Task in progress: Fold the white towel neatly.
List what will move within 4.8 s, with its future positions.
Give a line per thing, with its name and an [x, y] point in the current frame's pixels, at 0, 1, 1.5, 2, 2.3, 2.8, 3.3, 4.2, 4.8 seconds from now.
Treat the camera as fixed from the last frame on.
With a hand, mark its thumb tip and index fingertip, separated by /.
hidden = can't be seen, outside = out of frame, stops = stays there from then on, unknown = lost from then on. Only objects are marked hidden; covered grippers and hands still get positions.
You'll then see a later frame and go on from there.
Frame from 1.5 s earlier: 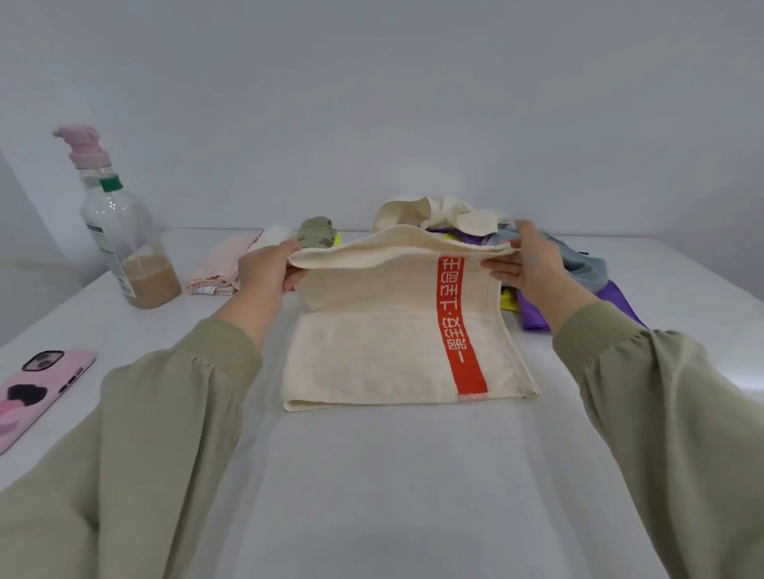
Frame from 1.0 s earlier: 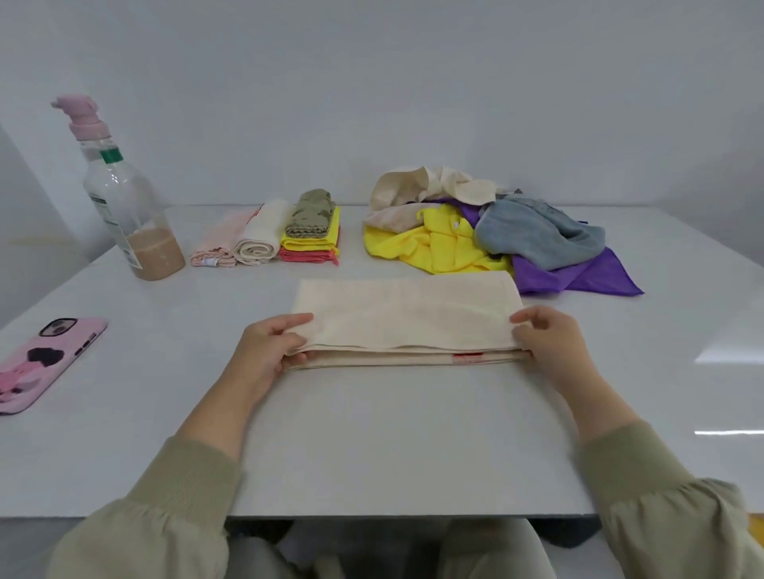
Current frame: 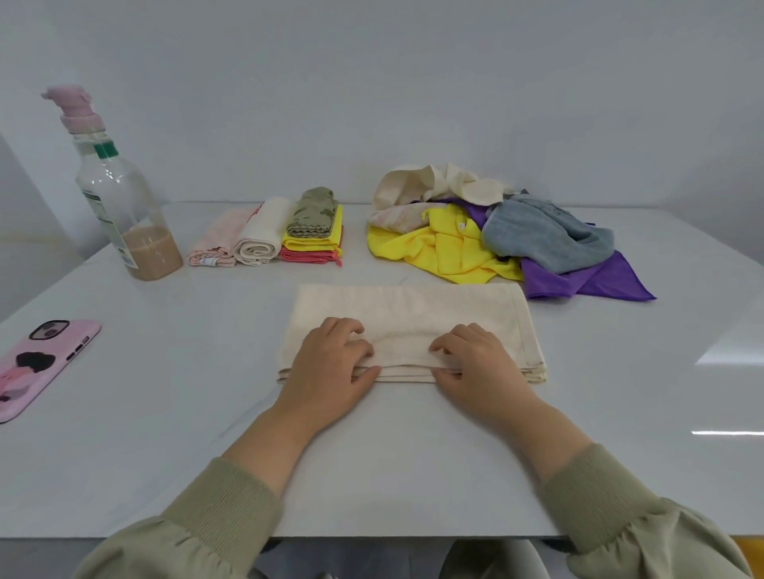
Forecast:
white towel with red stripe: [409, 332] [419, 343] [415, 340] [417, 341] [425, 376] [429, 400] [433, 403] [434, 382] [433, 391]
left hand: [377, 364]/[367, 359] [402, 358]/[392, 322] [391, 321]/[382, 295] [368, 307]/[356, 285] [385, 329]/[377, 322] [377, 313]/[367, 289] [366, 303]/[343, 284] [361, 279]/[360, 274] [372, 285]/[368, 296]
right hand: [440, 370]/[435, 356] [458, 351]/[464, 319] [430, 316]/[432, 292] [487, 327]/[503, 330] [481, 337]/[504, 358] [418, 325]/[418, 299] [437, 287]/[455, 303] [451, 279]/[446, 268] [460, 285]/[466, 293]

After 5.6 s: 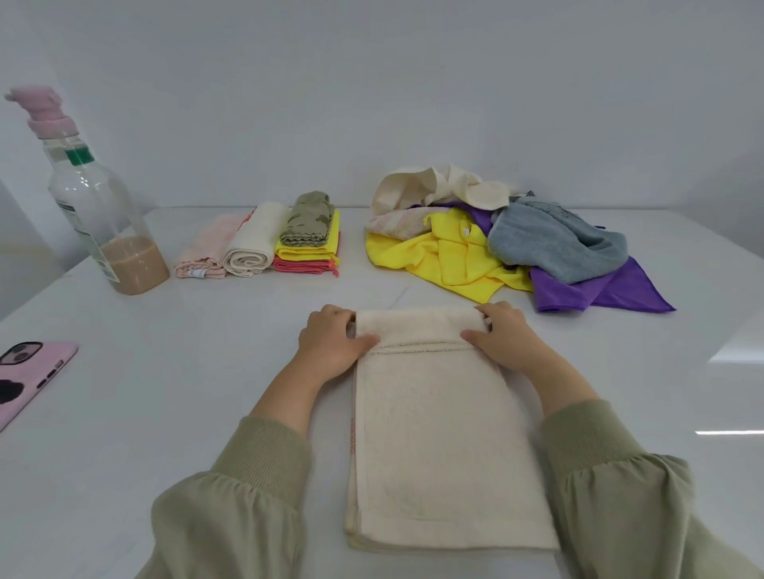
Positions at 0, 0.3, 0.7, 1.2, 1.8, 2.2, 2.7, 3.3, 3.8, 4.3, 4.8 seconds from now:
white towel with red stripe: [442, 427] [432, 413] [426, 401] [429, 406] [426, 376] [426, 377] [429, 357] [441, 364] [439, 359] [298, 312] [208, 280]
left hand: [377, 335]/[359, 322] [364, 329]/[365, 314] [356, 330]/[364, 324] [375, 351]/[367, 339] [365, 346]/[359, 329] [367, 341]/[363, 351] [372, 351]/[364, 325] [431, 361]/[405, 346] [433, 376]/[416, 311] [278, 320]/[270, 281] [210, 278]/[189, 257]
right hand: [461, 331]/[474, 307] [466, 330]/[465, 307] [475, 337]/[467, 322] [462, 346]/[468, 322] [476, 349]/[480, 327] [474, 331]/[478, 341] [472, 357]/[480, 329] [461, 325]/[480, 347] [467, 336]/[458, 325] [333, 313]/[336, 294] [242, 283]/[252, 273]

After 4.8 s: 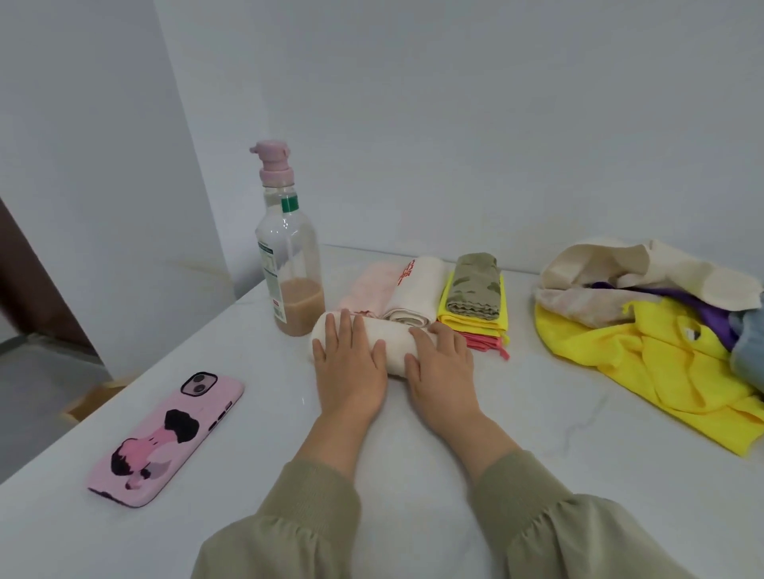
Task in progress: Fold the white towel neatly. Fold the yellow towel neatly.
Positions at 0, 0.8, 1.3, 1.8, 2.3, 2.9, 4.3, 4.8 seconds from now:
white towel with red stripe: [375, 343] [366, 326] [373, 333] stops
yellow towel with tag: [639, 362] [639, 362] [639, 362] [653, 357] [728, 392] [659, 416] [536, 390] [535, 388]
pale pink striped towel: [587, 306] [587, 306] [587, 306] [587, 306] [587, 306] [587, 306] [680, 310] [747, 337]
crumpled yellow towel: hidden hidden hidden hidden hidden outside [758, 452] outside
left hand: [372, 338]/[353, 310] [417, 340]/[417, 309] [580, 424]/[573, 385] [585, 443]/[581, 406] [681, 463]/[605, 363] [580, 405]/[612, 422] [573, 441]/[558, 392] [580, 439]/[583, 400]
right hand: [409, 354]/[413, 338] [465, 356]/[471, 331] [664, 422]/[649, 405] [753, 447]/[740, 433] outside [680, 457]/[683, 460] [755, 344]/[746, 326] [691, 391]/[686, 363]

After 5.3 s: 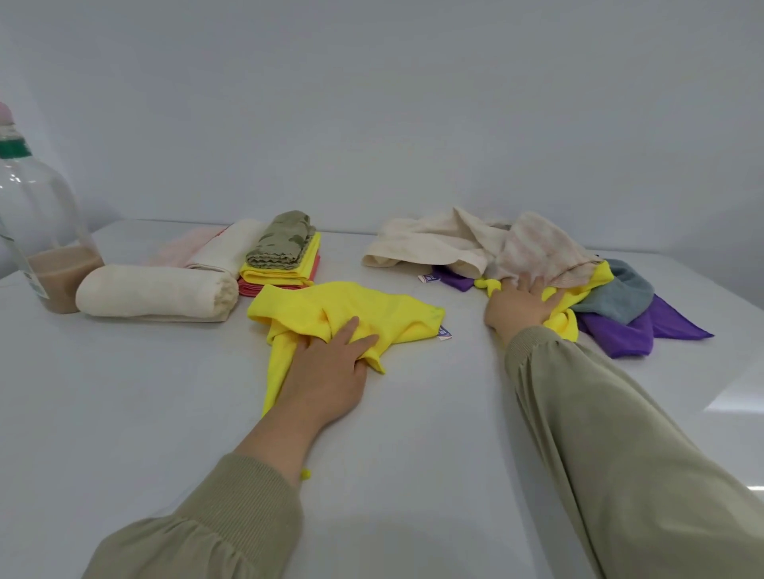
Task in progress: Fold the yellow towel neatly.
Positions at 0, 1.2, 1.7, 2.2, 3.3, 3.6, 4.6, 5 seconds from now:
yellow towel with tag: [340, 320] [382, 397] [392, 413] [393, 404] [414, 407] [413, 404] [395, 555] [414, 530]
crumpled yellow towel: [563, 304] [605, 342] stops
left hand: [366, 353]/[377, 325] [216, 357]/[216, 317] [372, 388]/[343, 354] [281, 405]/[318, 380] [351, 393]/[335, 335] [366, 419]/[351, 363] [303, 385]/[297, 384] [308, 324]/[288, 312]
right hand: [502, 297]/[510, 277] [529, 369]/[503, 343] [434, 357]/[438, 404] [488, 390]/[482, 358] [536, 350]/[544, 296] [447, 382]/[453, 362] [416, 394]/[416, 388] [441, 333]/[433, 335]

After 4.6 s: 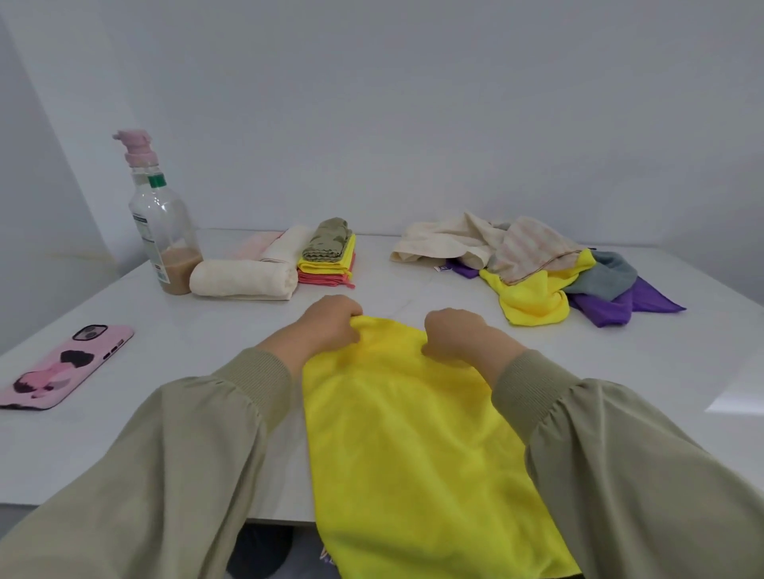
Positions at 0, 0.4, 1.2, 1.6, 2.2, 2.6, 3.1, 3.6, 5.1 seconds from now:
yellow towel with tag: [418, 448] [430, 422] [439, 397] [411, 353] [413, 329] [411, 337] [411, 340] [411, 363] [390, 356]
left hand: [352, 336]/[349, 334] [358, 289]/[347, 278] [326, 237]/[327, 234] [330, 219]/[337, 220] [328, 291]/[333, 278] [314, 350]/[334, 342] [395, 379]/[399, 359] [391, 330]/[392, 306] [452, 409]/[430, 394]
right hand: [431, 342]/[432, 340] [447, 295]/[441, 296] [558, 255]/[561, 259] [520, 225]/[508, 225] [511, 279]/[507, 275] [511, 365]/[494, 360] [453, 370]/[449, 359] [420, 333]/[423, 310] [489, 400]/[458, 373]

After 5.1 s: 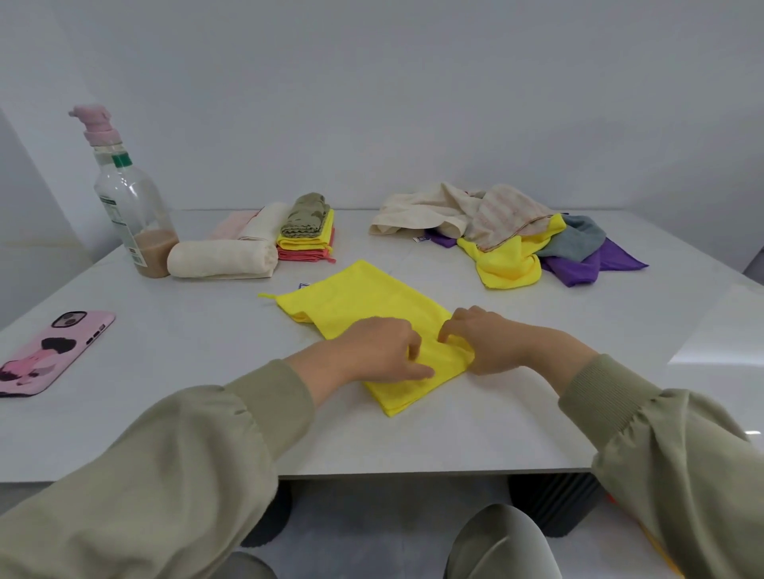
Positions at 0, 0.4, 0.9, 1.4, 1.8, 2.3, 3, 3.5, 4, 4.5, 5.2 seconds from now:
yellow towel with tag: [372, 325] [369, 320] [361, 307] [370, 313] [380, 249] [434, 302] [401, 321] [399, 317] [402, 316] [403, 317] [402, 308]
left hand: [432, 369]/[412, 357] [429, 375]/[421, 369] [399, 343]/[406, 336] [379, 287]/[385, 280] [345, 193]/[340, 209] [337, 123]/[336, 142] [363, 323]/[367, 302] [358, 325]/[362, 307] [364, 366]/[370, 368] [376, 383]/[367, 379] [370, 359]/[378, 356]
right hand: [467, 359]/[437, 337] [459, 350]/[442, 335] [461, 349]/[442, 320] [430, 280]/[438, 293] [457, 209]/[461, 221] [470, 93]/[477, 125] [411, 312]/[417, 295] [385, 389]/[376, 366] [375, 366]/[385, 352] [423, 383]/[401, 358] [453, 345]/[429, 336]

